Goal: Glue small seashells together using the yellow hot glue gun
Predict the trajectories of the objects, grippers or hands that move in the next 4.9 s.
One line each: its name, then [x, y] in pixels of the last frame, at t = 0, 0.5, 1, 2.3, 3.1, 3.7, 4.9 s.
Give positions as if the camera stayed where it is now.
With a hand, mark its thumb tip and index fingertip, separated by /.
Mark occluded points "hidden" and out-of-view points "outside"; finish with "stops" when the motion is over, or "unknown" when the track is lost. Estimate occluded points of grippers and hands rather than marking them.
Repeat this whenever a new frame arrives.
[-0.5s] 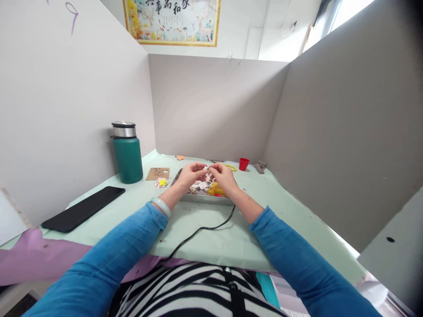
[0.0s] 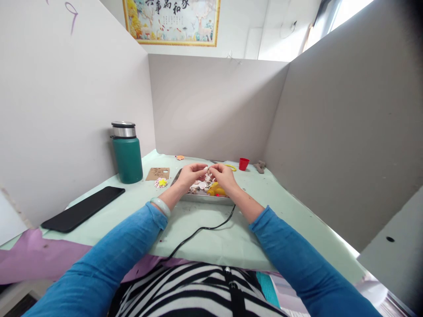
yellow hot glue gun: [216, 189] [216, 189] [216, 189] [216, 189] [216, 189] [219, 191] [220, 160]
left hand: [209, 171]/[208, 167] [209, 171]/[206, 169] [209, 172]/[206, 168] [209, 169]/[207, 167] [206, 169]/[207, 167] [202, 167]/[203, 165] [200, 165]/[200, 163]
right hand: [212, 170]/[209, 171] [212, 170]/[209, 171] [212, 170]/[209, 170] [212, 169]/[209, 170] [213, 168]/[211, 169] [214, 183]/[219, 182] [215, 170]/[214, 170]

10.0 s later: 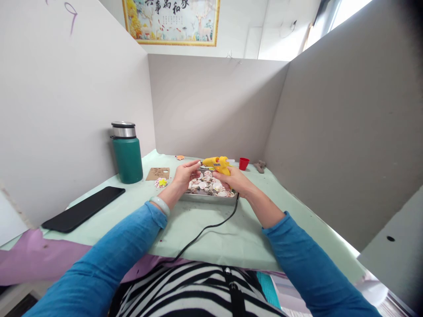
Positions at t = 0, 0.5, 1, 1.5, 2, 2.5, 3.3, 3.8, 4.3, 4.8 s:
yellow hot glue gun: [219, 163] [220, 163] [221, 161] [231, 159] [228, 162] [228, 161] [227, 162] [227, 161] [227, 162] [225, 164]
small white seashell cluster: [200, 164] [200, 163] [200, 163] [208, 167] [210, 170] [210, 174] [211, 171] [211, 173] stops
left hand: [202, 164]/[201, 161] [202, 164]/[200, 161] [201, 164]/[200, 161] [208, 169]/[209, 166] [211, 173]/[211, 170] [212, 175]/[211, 173] [214, 174]/[212, 169] [213, 173]/[214, 173] [213, 174]/[212, 175] [209, 170]/[210, 170]
right hand: [213, 174]/[217, 177] [214, 173]/[220, 178] [214, 171]/[219, 176] [220, 168]/[222, 167] [217, 172]/[220, 169] [216, 173]/[220, 169] [216, 175]/[219, 170] [217, 174]/[220, 170] [216, 175]/[219, 170] [213, 176]/[217, 172]

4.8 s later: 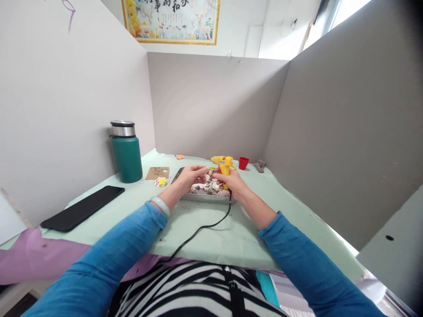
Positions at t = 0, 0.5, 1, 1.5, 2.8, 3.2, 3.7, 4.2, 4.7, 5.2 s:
left hand: [209, 170]/[209, 170] [210, 170]/[210, 172] [210, 171]/[212, 172] [211, 171]/[211, 174] [210, 172]/[210, 173] [211, 174]/[212, 171] stops

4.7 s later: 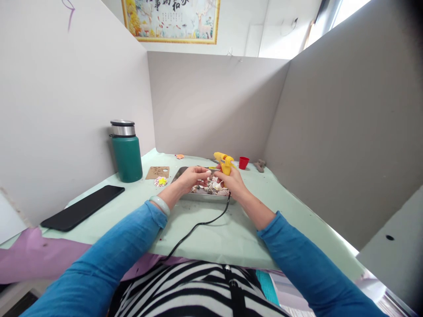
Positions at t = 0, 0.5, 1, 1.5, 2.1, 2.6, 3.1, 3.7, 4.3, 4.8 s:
yellow hot glue gun: [225, 160] [224, 160] [224, 160] [223, 161] [223, 161] [224, 161] [224, 162] [243, 163] [243, 163] [222, 162]
left hand: [212, 175]/[210, 175] [212, 175]/[211, 172] [215, 182]/[211, 178] [215, 183]/[211, 180] [215, 180]/[210, 176] stops
right hand: [215, 173]/[218, 168] [216, 174]/[218, 169] [217, 174]/[218, 168] [215, 174]/[217, 169] [216, 174]/[217, 169] [216, 174]/[218, 170] [216, 174]/[218, 170] [241, 173]/[242, 168] [237, 172]/[240, 168] [215, 174]/[216, 170]

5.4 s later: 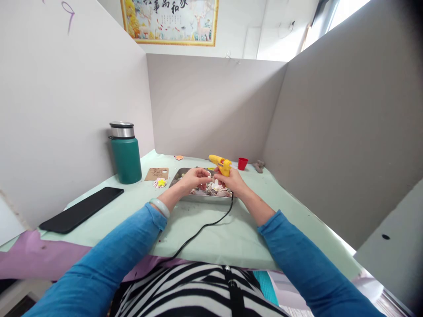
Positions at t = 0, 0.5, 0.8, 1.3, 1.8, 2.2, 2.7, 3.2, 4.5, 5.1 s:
yellow hot glue gun: [222, 164] [222, 164] [221, 164] [225, 162] [228, 161] [251, 161] [249, 172] hidden [225, 166] [226, 166]
left hand: [214, 180]/[209, 178] [215, 183]/[211, 179] [214, 183]/[210, 181] [213, 176]/[210, 177] [214, 177]/[212, 177] [215, 178]/[212, 179] [216, 180]/[213, 181] [212, 175]/[208, 178] [200, 187]/[205, 187] [194, 186]/[196, 185]
right hand: [215, 176]/[215, 172] [215, 176]/[215, 172] [214, 177]/[215, 172] [216, 174]/[217, 170] [220, 173]/[221, 168] [243, 174]/[246, 170] [243, 186]/[243, 184] unknown

